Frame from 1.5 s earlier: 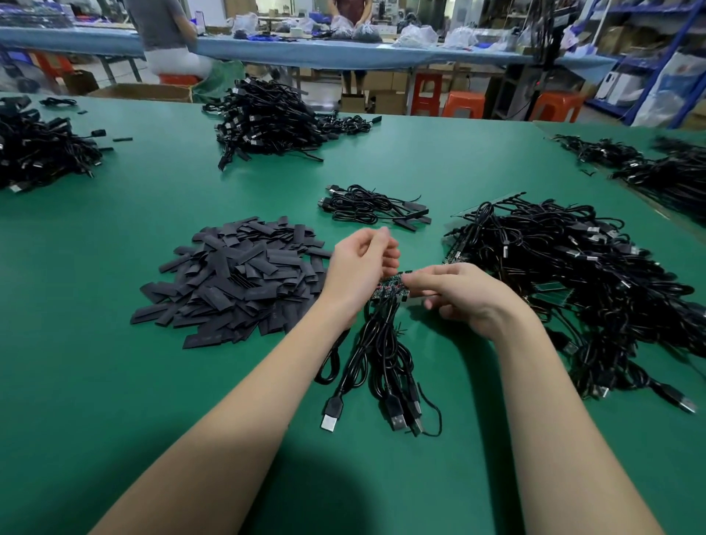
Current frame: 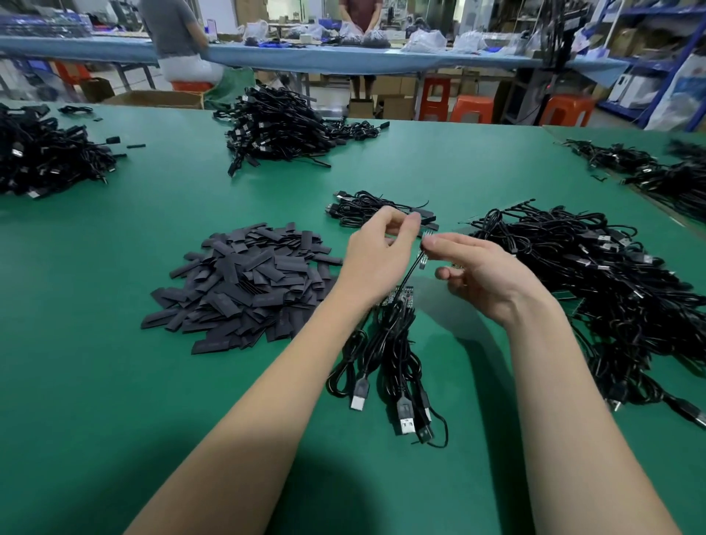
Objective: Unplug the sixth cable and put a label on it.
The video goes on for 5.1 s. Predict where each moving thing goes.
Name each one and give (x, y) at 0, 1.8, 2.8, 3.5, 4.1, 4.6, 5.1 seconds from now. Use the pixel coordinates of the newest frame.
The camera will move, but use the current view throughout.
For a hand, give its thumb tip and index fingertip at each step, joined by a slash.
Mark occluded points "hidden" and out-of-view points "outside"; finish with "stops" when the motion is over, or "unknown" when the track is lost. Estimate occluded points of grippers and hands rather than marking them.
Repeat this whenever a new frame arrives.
flat dark gray label sleeve: hidden (333, 233) hidden (432, 224) (434, 240) (429, 244) (425, 253)
left hand: (413, 216)/(414, 231) (395, 262)/(394, 256) (395, 269)/(399, 267) (396, 270)/(400, 268) (403, 273)/(405, 269) (402, 275)/(405, 267) (396, 276)/(393, 272)
right hand: (422, 243)/(420, 246) (348, 224)/(330, 226) (407, 239)/(404, 236) (424, 230)/(425, 220) (434, 245)/(427, 235) (424, 251)/(422, 240) (417, 262)/(411, 252)

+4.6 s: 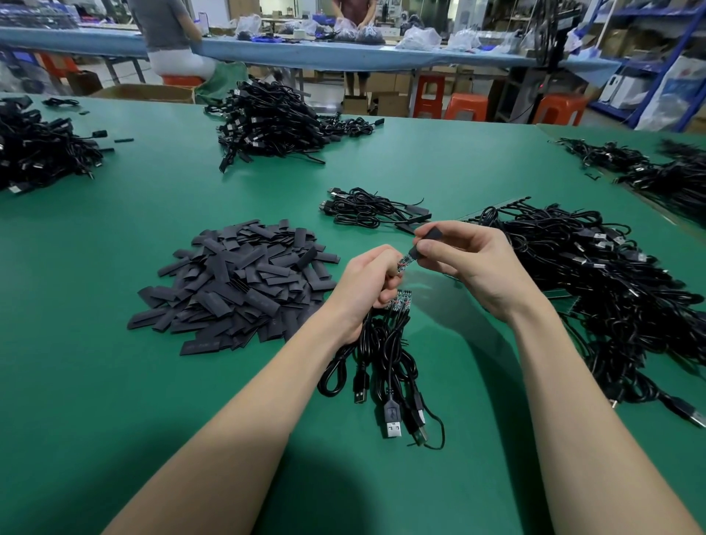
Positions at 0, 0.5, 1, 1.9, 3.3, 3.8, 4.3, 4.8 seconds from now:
coiled black USB cable: (364, 334) (365, 334) (365, 329) (366, 327) (367, 323) (367, 320) (363, 307) (374, 187)
flat dark gray label sleeve: (425, 242) (421, 251) (434, 243) (425, 249) (412, 239) (407, 233) (395, 226) (422, 167)
left hand: (397, 273)/(400, 265) (391, 274)/(388, 270) (411, 266)/(407, 259) (414, 271)/(404, 262) (403, 260)/(399, 256) (400, 253)/(395, 249) (388, 236)/(379, 241) (343, 224)/(347, 254)
right hand: (420, 248)/(418, 237) (413, 259)/(407, 249) (429, 242)/(425, 240) (420, 250)/(412, 254) (408, 236)/(411, 217) (405, 233)/(404, 227) (370, 269)/(371, 263) (393, 176)/(398, 179)

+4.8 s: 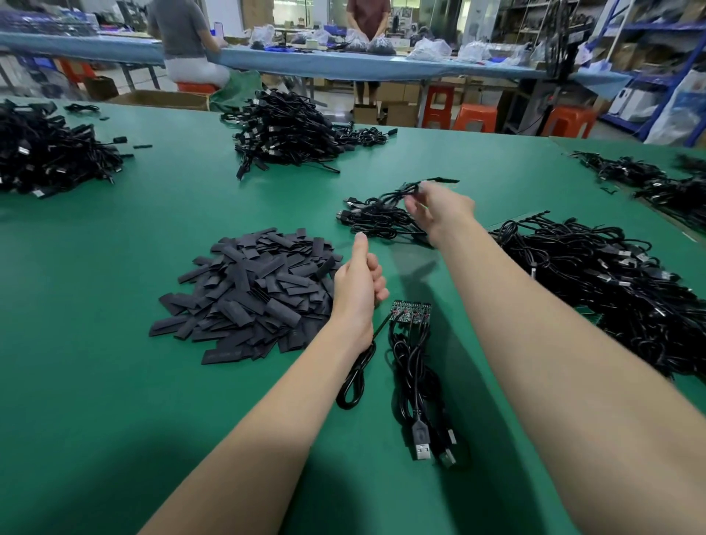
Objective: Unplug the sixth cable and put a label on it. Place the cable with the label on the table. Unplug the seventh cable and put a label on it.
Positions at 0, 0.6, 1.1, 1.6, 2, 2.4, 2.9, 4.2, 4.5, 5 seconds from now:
bunch of black USB cables on a circuit board strip: (410, 366) (410, 366) (403, 340) (405, 345) (403, 353) (414, 355) (413, 359) (411, 364) stops
coiled black USB cable: (395, 199) (393, 216) (393, 216) (393, 216) (393, 216) (393, 216) hidden hidden hidden hidden
coiled black USB cable: hidden hidden hidden hidden (433, 323) (437, 314) (435, 321) (411, 328) (409, 329) (401, 335)
flat dark gray label sleeve: (445, 180) (435, 218) stops
flat dark gray label sleeve: hidden hidden hidden hidden hidden hidden hidden (445, 240) (447, 239) (454, 253)
left hand: (364, 235)/(369, 266) (383, 242)/(378, 270) (411, 257)/(405, 255) (417, 265)/(418, 257) (424, 265)/(415, 257) (420, 268)/(431, 260) (427, 281)/(424, 278) (424, 276)/(418, 270) (423, 275)/(419, 272) (434, 284)/(419, 277)
right hand: (414, 188)/(418, 191) (424, 295)/(436, 305) (421, 260)/(417, 254) (422, 267)/(421, 263) (437, 260)/(433, 256) (430, 253)/(437, 250) (368, 252)/(362, 248) (440, 244)/(434, 234) (444, 239)/(438, 237) (455, 255)/(441, 250)

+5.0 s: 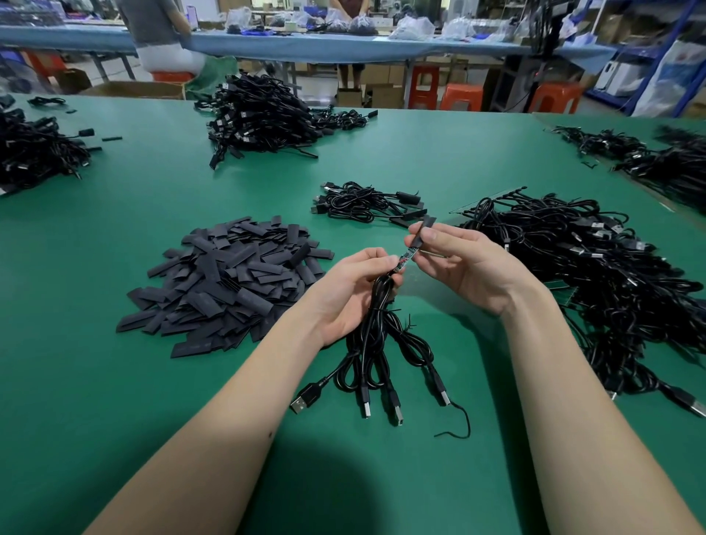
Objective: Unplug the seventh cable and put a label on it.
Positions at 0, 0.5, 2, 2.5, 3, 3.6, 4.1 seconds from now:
bunch of black USB cables on a circuit board strip: (381, 349) (379, 350) (378, 333) stops
flat dark gray label sleeve: (422, 233) (430, 244) (415, 242) (414, 241) (409, 248) (405, 249) (394, 246)
left hand: (403, 265)/(389, 258) (400, 266)/(390, 261) (401, 261)/(398, 254) (400, 261)/(394, 255) (399, 267)/(395, 256) (395, 273)/(388, 259) (389, 266)/(382, 254)
right hand: (424, 234)/(410, 230) (433, 251)/(420, 239) (414, 244)/(407, 235) (411, 243)/(407, 237) (408, 251)/(397, 245) (404, 251)/(395, 250) (396, 237)/(396, 219)

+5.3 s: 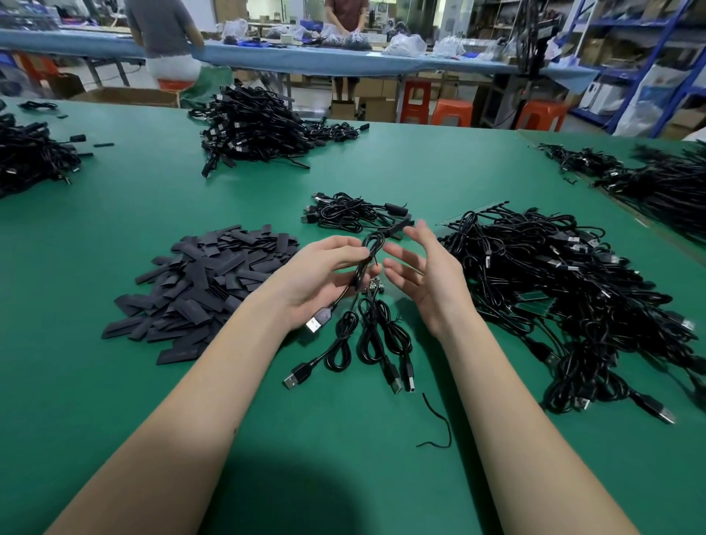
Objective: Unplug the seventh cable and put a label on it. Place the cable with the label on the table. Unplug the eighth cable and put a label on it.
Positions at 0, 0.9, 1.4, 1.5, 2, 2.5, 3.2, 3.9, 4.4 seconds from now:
bunch of black USB cables on a circuit board strip: (371, 336) (371, 336) (365, 336) (361, 338) (364, 331) (363, 343) (354, 347) (357, 354) (357, 354)
coiled black USB cable: (362, 265) (344, 211) (357, 211) (357, 211) hidden hidden hidden hidden hidden
left hand: (367, 257)/(365, 248) (390, 218)/(386, 212) (352, 258)/(361, 256) (350, 259)/(360, 255) (375, 250)/(373, 246) (379, 254)/(382, 254) (381, 244)/(383, 244) (334, 256)/(361, 258) (375, 271)/(374, 261)
right hand: (415, 223)/(401, 232) (395, 247)/(390, 250) (384, 263)/(384, 262) (379, 265)/(380, 264) (376, 258)/(378, 250) (377, 259)/(374, 255) (389, 244)/(391, 241) (298, 253)/(283, 251) (321, 218)/(327, 224)

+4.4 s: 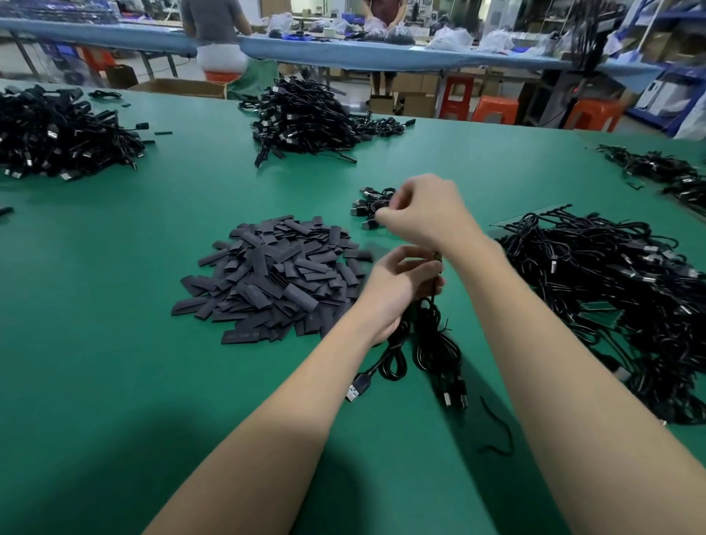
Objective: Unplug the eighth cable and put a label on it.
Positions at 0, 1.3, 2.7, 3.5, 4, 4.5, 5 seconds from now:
coiled black USB cable: (435, 331) (427, 331) (420, 325) stops
flat dark gray label sleeve: hidden (473, 239) (471, 245) (460, 254) (464, 257) (462, 257) (458, 251)
left hand: (433, 269)/(433, 258) (441, 272)/(442, 258) (448, 273)/(446, 265) (449, 277)/(442, 273) (448, 278)/(445, 273) (447, 278)/(445, 273) (444, 273)/(440, 270)
right hand: (384, 213)/(389, 219) (468, 240)/(473, 232) (468, 244)/(461, 245) (454, 256)/(446, 257) (463, 251)/(459, 254) (460, 253)/(453, 254) (455, 248)/(449, 244)

